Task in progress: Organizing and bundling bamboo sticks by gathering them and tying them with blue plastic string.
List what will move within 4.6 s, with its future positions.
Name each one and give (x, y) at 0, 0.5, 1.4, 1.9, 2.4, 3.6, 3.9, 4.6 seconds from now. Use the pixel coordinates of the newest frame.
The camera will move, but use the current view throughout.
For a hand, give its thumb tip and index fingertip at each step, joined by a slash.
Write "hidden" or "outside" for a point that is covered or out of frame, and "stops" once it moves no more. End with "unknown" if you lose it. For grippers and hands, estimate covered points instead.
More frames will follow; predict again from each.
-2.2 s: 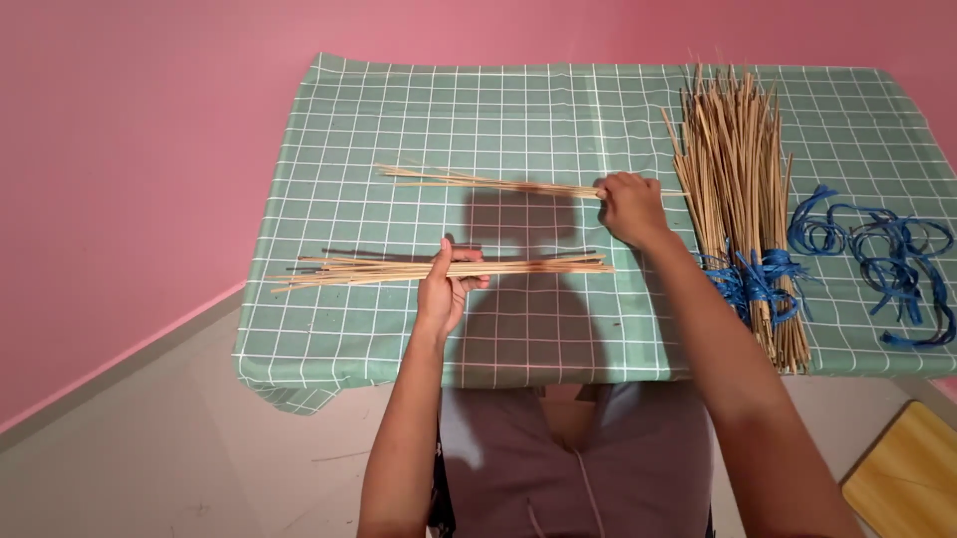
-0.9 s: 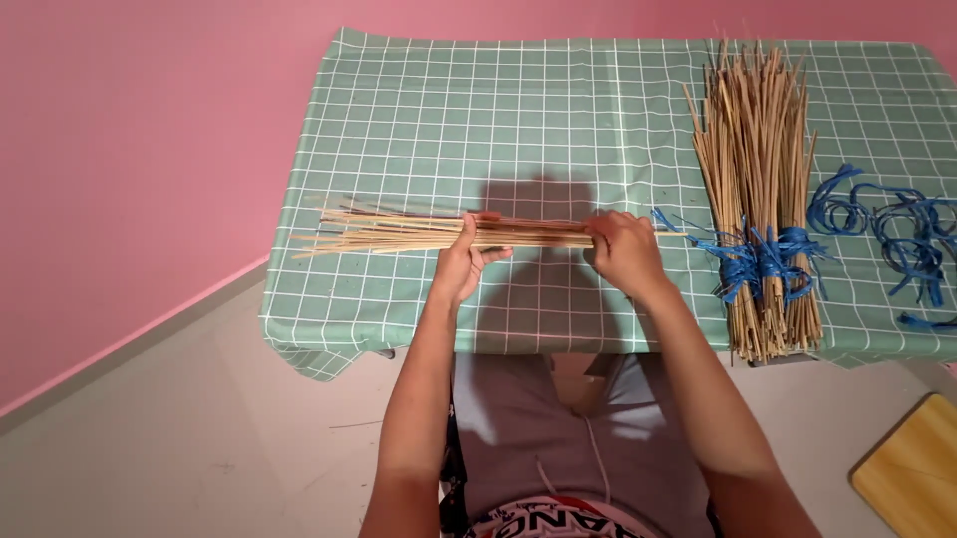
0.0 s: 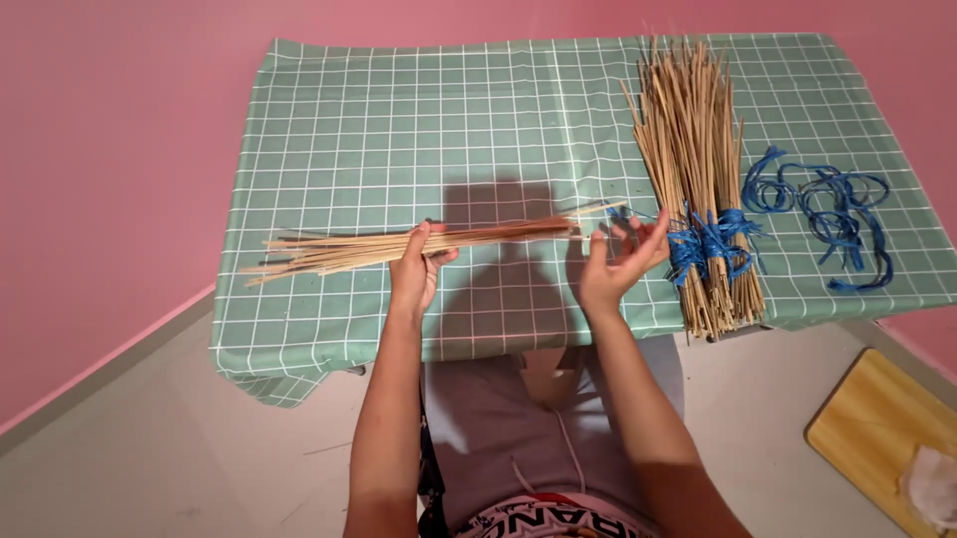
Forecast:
right hand: (596, 234)/(667, 214) (602, 250)/(659, 218) (595, 240)/(615, 214) (578, 237)/(587, 219) (576, 237)/(578, 226) (590, 240)/(587, 220) stops

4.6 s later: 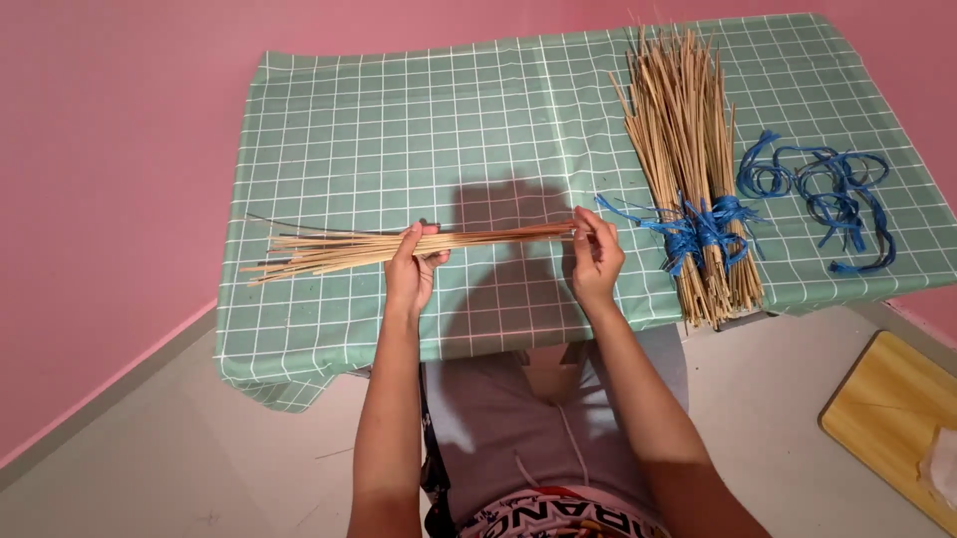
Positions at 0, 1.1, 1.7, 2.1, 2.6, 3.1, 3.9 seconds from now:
bundle of bamboo sticks: (416, 244) (420, 243) (423, 251) (436, 245) (432, 254) (428, 255) (442, 256)
left hand: (414, 224)/(425, 229) (416, 222)/(431, 223) (437, 237)/(443, 235) (436, 234)/(439, 233) (436, 231)/(447, 240) (440, 230)/(454, 237) (457, 238)/(474, 241)
right hand: (577, 229)/(577, 209) (576, 215)/(585, 196) (565, 194)/(553, 185) (637, 211)/(562, 219) (615, 232)/(574, 254) (615, 232)/(576, 243) (628, 227)/(594, 240)

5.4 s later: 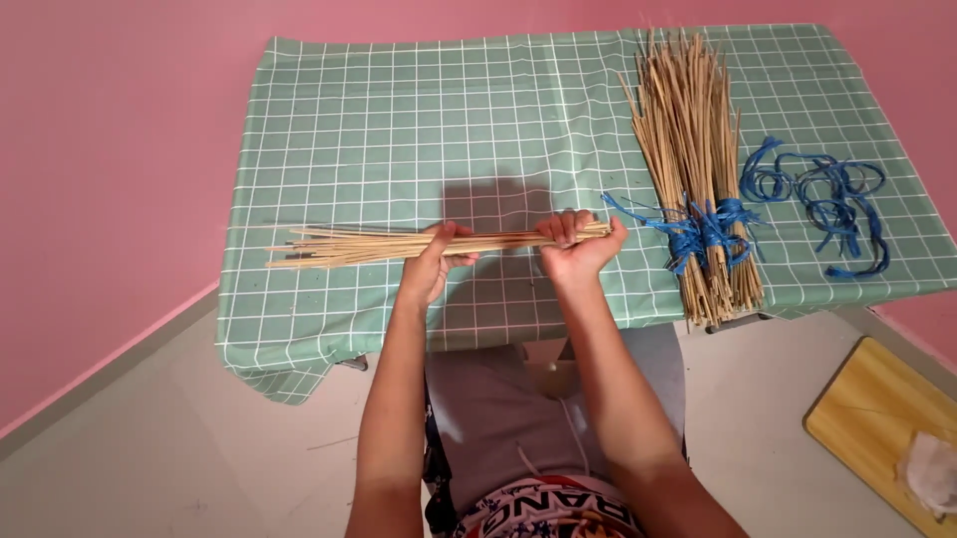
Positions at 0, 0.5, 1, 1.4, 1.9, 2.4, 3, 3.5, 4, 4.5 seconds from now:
bundle of bamboo sticks: (441, 244) (434, 245) (432, 246) (433, 244) (426, 242) (414, 245) (422, 240) (435, 251) (473, 249) (348, 259)
blue plastic string: (766, 175) (766, 175) (766, 175) (766, 175) (766, 175) (769, 179) (832, 136) (657, 148) (602, 206) (499, 211)
tangle of blue plastic strings: (834, 206) (834, 206) (834, 206) (834, 206) (834, 206) (834, 206) (889, 217) (813, 197) (783, 204) (744, 198)
left hand: (448, 224)/(458, 229) (433, 215)/(453, 225) (426, 214)/(455, 223) (422, 215)/(451, 226) (407, 217)/(436, 230) (396, 221)/(425, 232) (407, 211)/(437, 225) (445, 217)/(480, 246) (504, 238)/(532, 254) (354, 228)/(389, 248)
right hand: (621, 214)/(588, 231) (610, 217)/(579, 238) (613, 226)/(579, 248) (607, 216)/(574, 229) (727, 190)/(722, 194) (758, 213)/(758, 192) (820, 118)/(826, 113) (647, 159)/(648, 150) (579, 218)/(571, 207) (729, 167)/(732, 154)

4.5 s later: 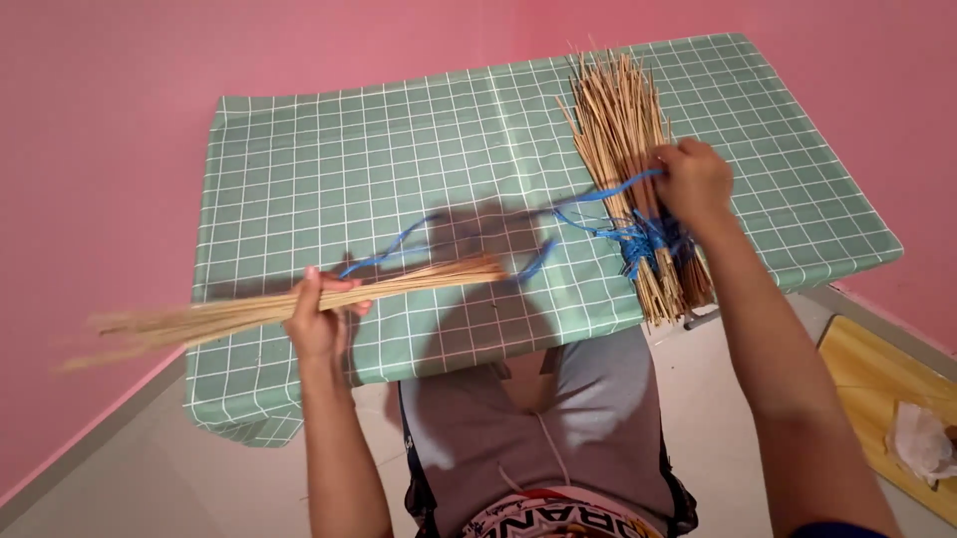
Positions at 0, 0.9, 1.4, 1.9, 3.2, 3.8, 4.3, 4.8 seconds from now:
bundle of bamboo sticks: (299, 305) (281, 316) (281, 311) (288, 307) (386, 276) (372, 267) (480, 238) (492, 244)
blue plastic string: (449, 239) (457, 263) (463, 268) (424, 269) (494, 256) (523, 193) (551, 290) (551, 282)
tangle of blue plastic strings: (680, 202) (748, 211) (719, 202) (769, 200) (728, 215) stops
left hand: (302, 273)/(341, 289) (263, 292)/(298, 296) (263, 284)/(300, 289) (259, 295)/(290, 293) (366, 253)/(400, 259) (315, 265)/(343, 275) (434, 214)/(470, 230) (466, 211)/(504, 229)
right hand: (664, 173)/(665, 162) (775, 217)/(793, 214) (758, 156)/(760, 173) (777, 176)/(782, 191) (519, 282)/(519, 286) (639, 163)/(609, 146) (544, 224)/(550, 215) (571, 223)/(550, 197)

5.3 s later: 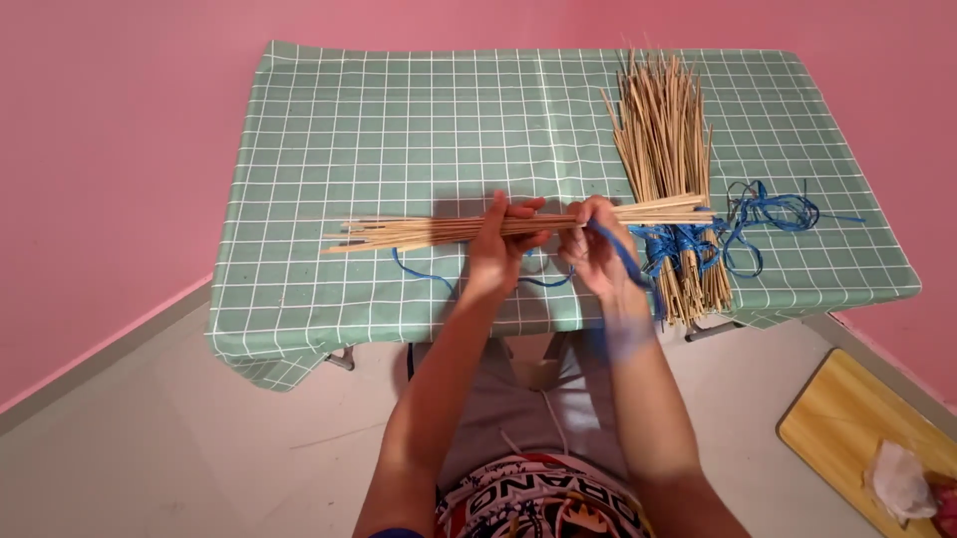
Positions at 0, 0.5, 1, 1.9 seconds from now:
blue plastic string: (571, 266) (584, 250) (569, 243) (570, 229)
left hand: (494, 195)/(524, 214) (478, 191)/(511, 211) (476, 195)/(508, 213) (472, 205)/(505, 217)
right hand: (594, 208)/(583, 212) (585, 226)/(591, 202) (580, 230)/(581, 220) (590, 252)/(592, 253)

